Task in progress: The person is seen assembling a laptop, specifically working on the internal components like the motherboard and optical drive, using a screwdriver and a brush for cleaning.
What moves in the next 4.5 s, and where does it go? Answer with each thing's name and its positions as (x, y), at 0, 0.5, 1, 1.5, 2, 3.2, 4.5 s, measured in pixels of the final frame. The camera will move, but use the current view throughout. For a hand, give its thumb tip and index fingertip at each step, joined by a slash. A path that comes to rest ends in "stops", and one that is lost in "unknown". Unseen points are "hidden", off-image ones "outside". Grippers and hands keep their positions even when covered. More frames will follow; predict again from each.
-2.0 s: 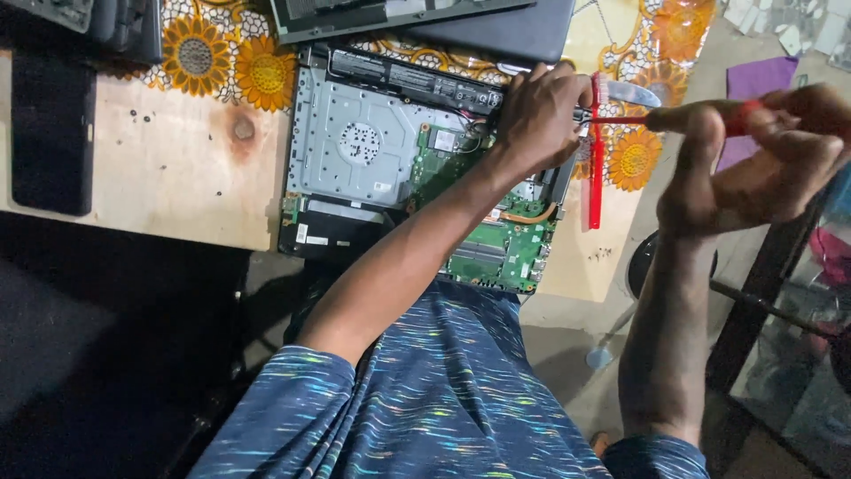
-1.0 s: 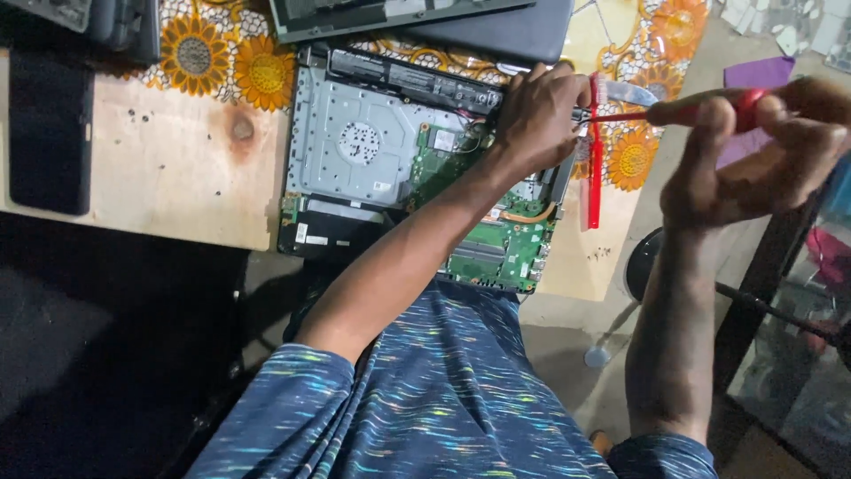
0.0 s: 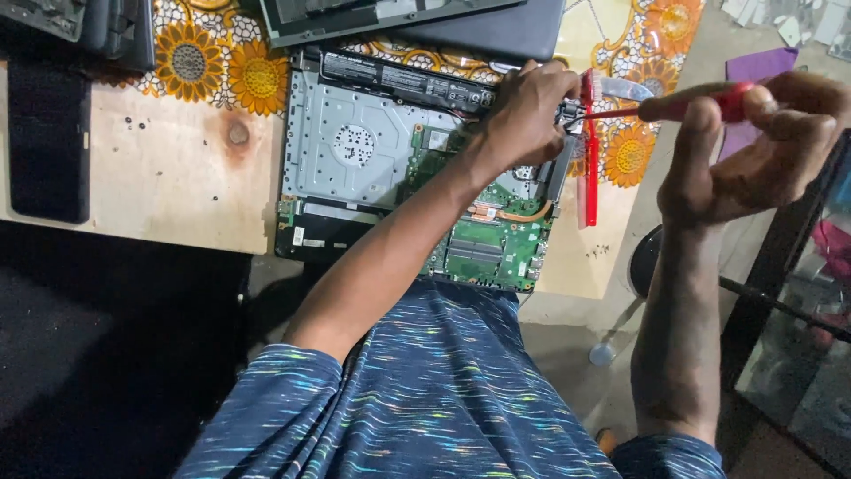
red screwdriver: (665, 108) (668, 112) (633, 116) (582, 118) (599, 128) (593, 139) (594, 136)
left hand: (550, 109)/(571, 96) (556, 114)/(573, 102) (556, 121)/(572, 101) (545, 129)/(553, 105) (542, 126)/(543, 105) (538, 124)/(548, 70) (539, 132)/(549, 85)
right hand: (730, 92)/(743, 115) (759, 86)/(768, 87) (656, 111)/(663, 109) (649, 128)/(628, 119) (652, 141)/(636, 129) (624, 163)/(615, 142) (655, 161)/(613, 133)

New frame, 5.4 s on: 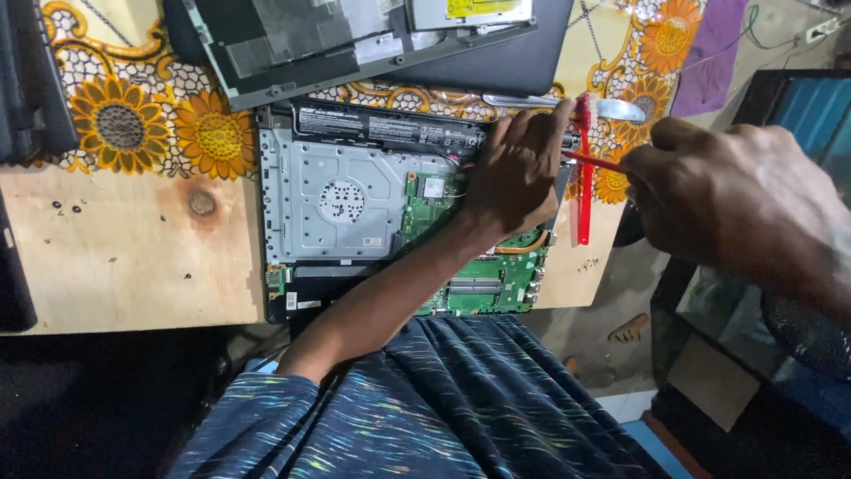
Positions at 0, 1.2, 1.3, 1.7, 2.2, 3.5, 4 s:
red screwdriver: (614, 166) (807, 253) (813, 272) (774, 294) (756, 296) outside outside
left hand: (549, 155)/(564, 94) (589, 145)/(589, 89) (586, 141)/(583, 90) (601, 139)/(591, 103) (558, 219)/(577, 200) (285, 280)/(236, 239) (261, 283)/(251, 250)
right hand: (644, 180)/(653, 174) (631, 191)/(639, 210) (633, 206)/(644, 223) (622, 232)/(633, 245) (630, 249)/(637, 244) (590, 251)/(598, 246) (589, 244)/(592, 239)

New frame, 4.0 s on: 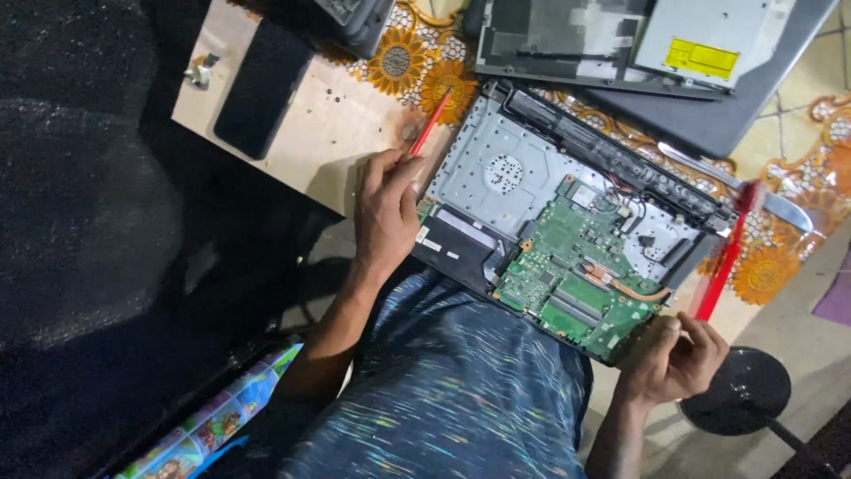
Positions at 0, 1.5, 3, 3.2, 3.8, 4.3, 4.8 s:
red screwdriver: (416, 149) (417, 185) stops
left hand: (411, 193)/(426, 159) (368, 182)/(368, 175) (527, 252)/(544, 228) (520, 264)/(538, 244) (508, 152)/(524, 132) (642, 74)/(662, 17) (635, 70)/outside

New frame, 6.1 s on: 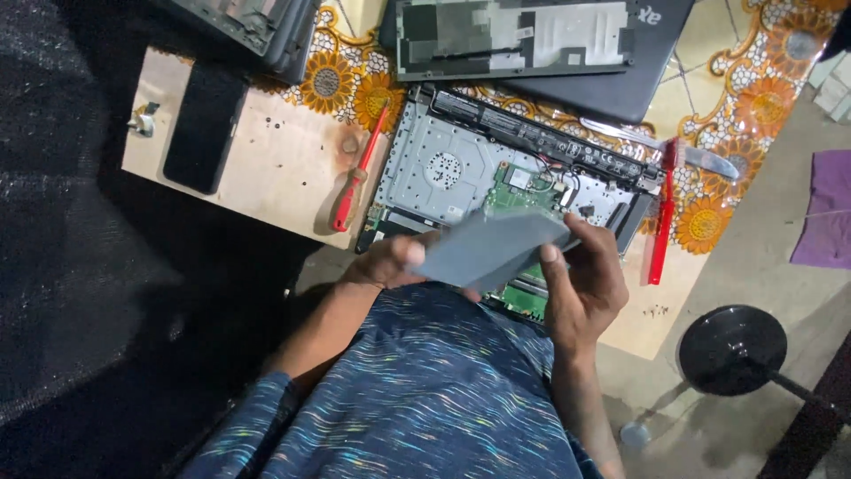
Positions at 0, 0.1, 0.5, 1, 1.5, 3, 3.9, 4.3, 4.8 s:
silver optical drive with yellow label: (489, 249) (494, 240) (508, 259) (499, 227) (493, 222) (432, 271) (434, 256) (421, 171) (430, 165)
left hand: (417, 256)/(490, 235) (423, 221)/(480, 225) (441, 244)/(494, 258) (429, 210)/(446, 195) (437, 212)/(440, 212) (399, 248)/(413, 224) (388, 250)/(396, 212) (386, 196)/(367, 159) (394, 191)/(379, 152)
right hand: (546, 247)/(572, 214) (552, 240)/(571, 211) (556, 232)/(546, 214) (566, 263)/(585, 232) (564, 268)/(568, 248) (463, 310)/(481, 277) (494, 291)/(483, 281) (603, 260)/(613, 253) (607, 263)/(619, 253)

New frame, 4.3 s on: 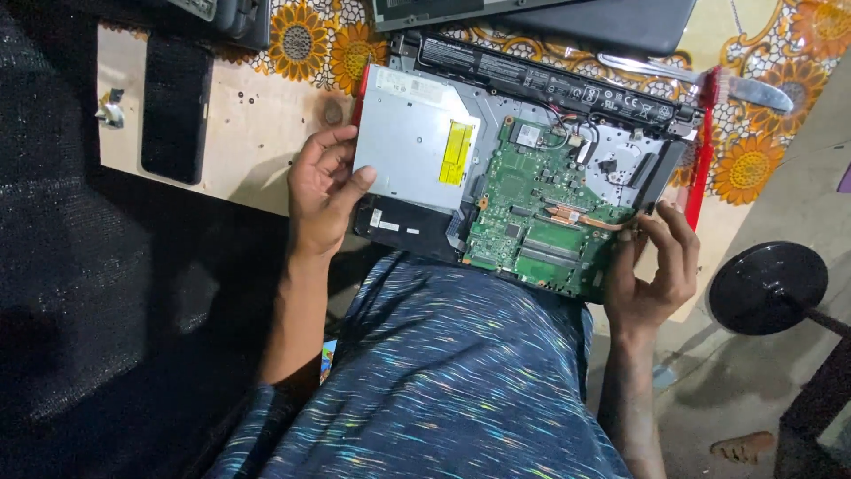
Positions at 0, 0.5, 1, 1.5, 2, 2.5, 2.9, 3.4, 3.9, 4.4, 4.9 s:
red screwdriver: (362, 88) (362, 88) (362, 88) (362, 88) (362, 88) (362, 88) (362, 88) (362, 88) (362, 88) (362, 88) (321, 146)
silver optical drive with yellow label: (415, 138) (425, 131) (437, 131) (435, 132) (437, 135) (439, 132) (428, 135) (421, 144) (424, 139) stops
left hand: (378, 171)/(353, 130) (387, 164)/(365, 121) (429, 206)/(394, 126) (448, 202)/(412, 130) (456, 201)/(414, 136) (453, 202)/(417, 137) (445, 203)/(406, 139) (445, 205)/(400, 143) (447, 202)/(404, 138) (399, 188)/(377, 134) (343, 183)/(322, 151)
right hand: (628, 224)/(639, 216) (633, 226)/(646, 214) (634, 230)/(646, 218) (632, 231)/(644, 219) (631, 231)/(644, 217) (631, 234)/(642, 217) (625, 235)/(636, 217) (618, 231)/(634, 221) (616, 230)/(632, 220) (641, 232)/(655, 224) (674, 198)/(692, 186)

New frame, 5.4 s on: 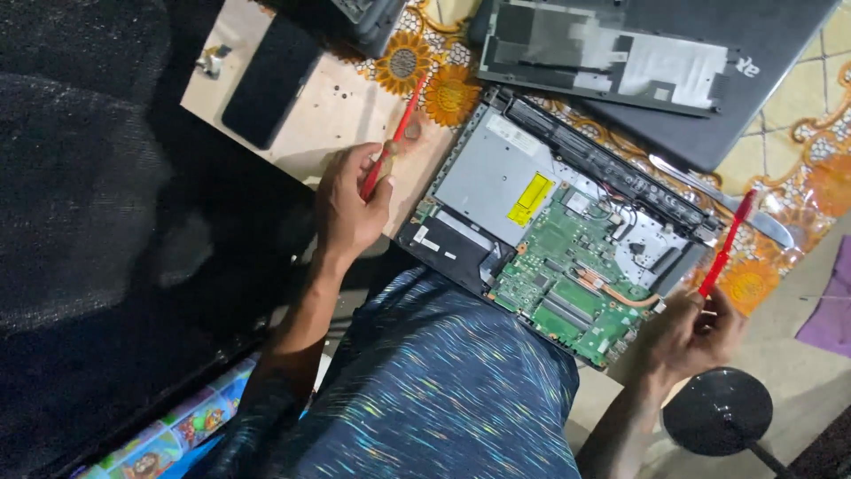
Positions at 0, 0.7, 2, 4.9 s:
red screwdriver: (391, 144) (404, 119) (396, 114) (396, 93)
left hand: (386, 183)/(379, 148) (401, 161)/(398, 127) (401, 152)/(395, 124) unknown
right hand: (697, 298)/(702, 287) (693, 292)/(702, 282) (683, 283)/(698, 280) (679, 275)/(695, 269)

